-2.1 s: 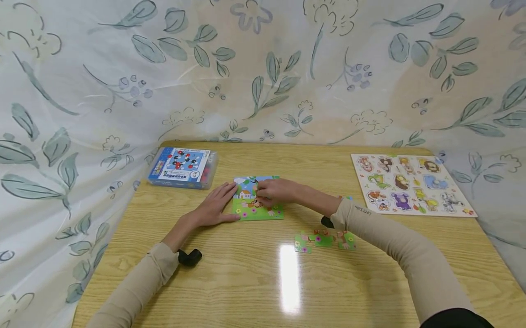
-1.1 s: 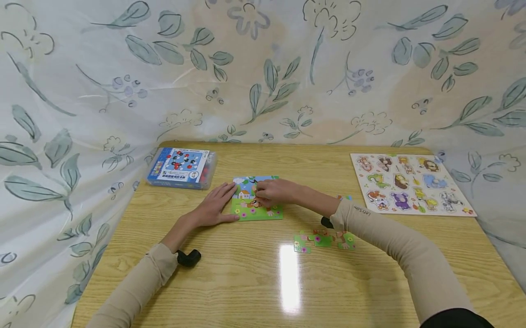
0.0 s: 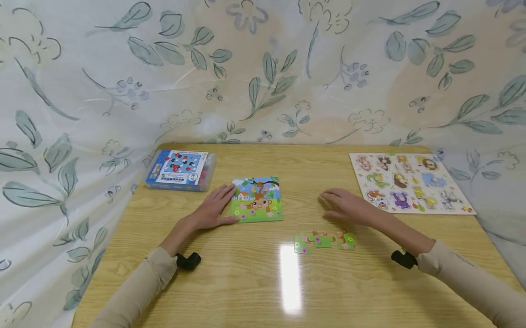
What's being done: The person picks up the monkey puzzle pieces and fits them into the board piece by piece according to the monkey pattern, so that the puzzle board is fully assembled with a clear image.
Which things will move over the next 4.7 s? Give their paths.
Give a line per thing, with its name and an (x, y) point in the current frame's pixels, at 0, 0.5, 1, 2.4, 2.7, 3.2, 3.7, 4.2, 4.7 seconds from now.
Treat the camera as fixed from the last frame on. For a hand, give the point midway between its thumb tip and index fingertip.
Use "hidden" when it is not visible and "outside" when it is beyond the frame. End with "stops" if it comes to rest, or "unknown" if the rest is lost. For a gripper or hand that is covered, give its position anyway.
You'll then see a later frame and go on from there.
right hand: (324, 205) (350, 209) stops

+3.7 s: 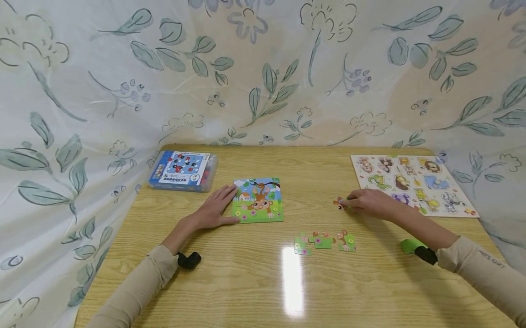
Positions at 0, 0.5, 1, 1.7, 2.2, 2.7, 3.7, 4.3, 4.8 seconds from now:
blue and brown puzzle piece: (342, 203) (342, 202) (342, 204) (342, 204) (297, 200) (269, 196) stops
right hand: (350, 209) (349, 207) (349, 208) (348, 208) (305, 203) (276, 203) stops

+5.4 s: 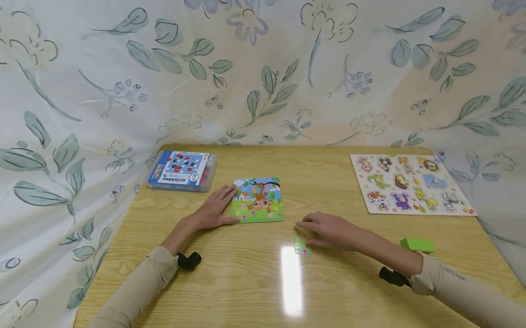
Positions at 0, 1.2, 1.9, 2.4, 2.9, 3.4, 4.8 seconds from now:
green flowered corner puzzle piece: (302, 247) (302, 247) (300, 246) (273, 224) (240, 210) stops
right hand: (303, 235) (307, 253) (306, 253) (279, 228) (252, 213) (248, 214) (246, 216)

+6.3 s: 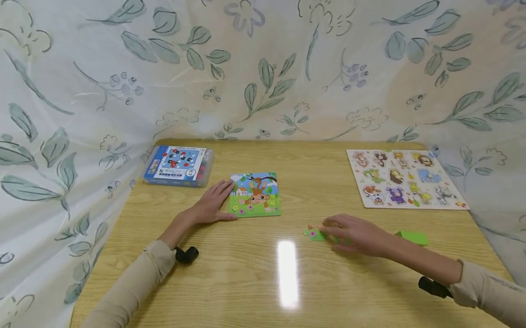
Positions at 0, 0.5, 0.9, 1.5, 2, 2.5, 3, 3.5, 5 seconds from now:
green puzzle piece with pink flower: (316, 233) (316, 234) (315, 233) (313, 235) (314, 234) (313, 234) (315, 234) (313, 232) (251, 203)
right hand: (328, 239) (322, 237) (322, 238) (321, 237) (321, 237) (319, 237) (319, 237) (321, 236) (259, 208)

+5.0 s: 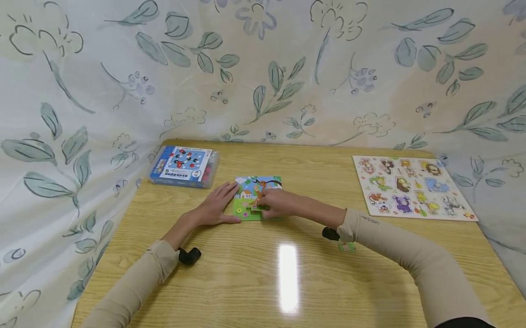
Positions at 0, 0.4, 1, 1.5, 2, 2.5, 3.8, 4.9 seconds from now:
green puzzle piece with monkey hand: (347, 245) (347, 245) (347, 245) (347, 245) (347, 245) (347, 245) (349, 244) (284, 211)
right hand: (263, 211) (263, 210) (260, 211) (261, 212) (292, 220) (352, 234) (352, 248) (288, 217)

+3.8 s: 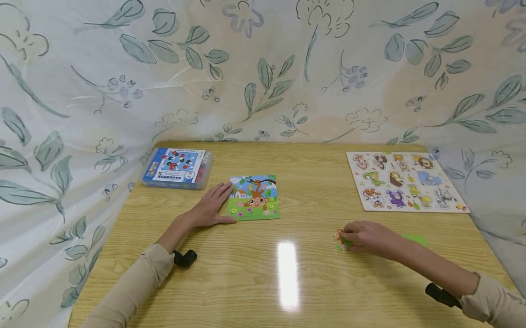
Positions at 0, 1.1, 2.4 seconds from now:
green puzzle piece with monkey hand: (344, 240) (278, 210) (268, 212)
right hand: (347, 244) (283, 216) (268, 214)

